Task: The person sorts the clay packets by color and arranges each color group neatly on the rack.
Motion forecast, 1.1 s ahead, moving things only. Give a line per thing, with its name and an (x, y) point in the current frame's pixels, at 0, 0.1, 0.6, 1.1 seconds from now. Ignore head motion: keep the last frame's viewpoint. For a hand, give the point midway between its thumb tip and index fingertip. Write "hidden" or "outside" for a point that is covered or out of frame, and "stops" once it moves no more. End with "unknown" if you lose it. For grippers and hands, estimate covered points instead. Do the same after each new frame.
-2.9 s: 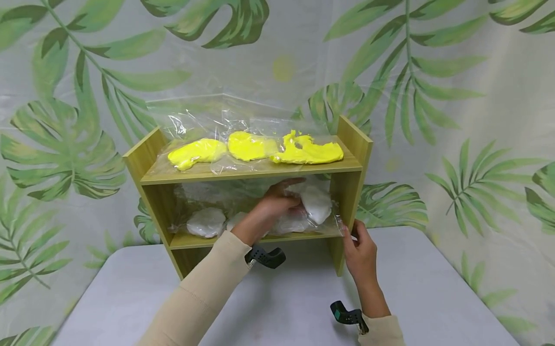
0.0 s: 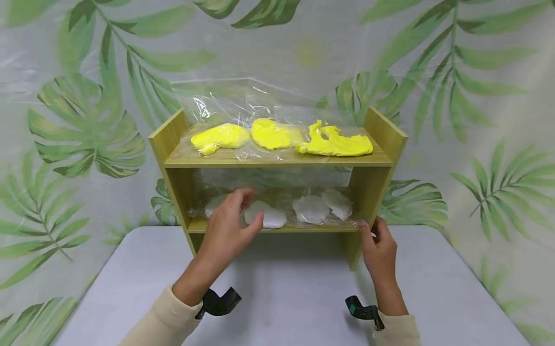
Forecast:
left hand: (262, 204) (259, 209) (240, 230) (227, 237)

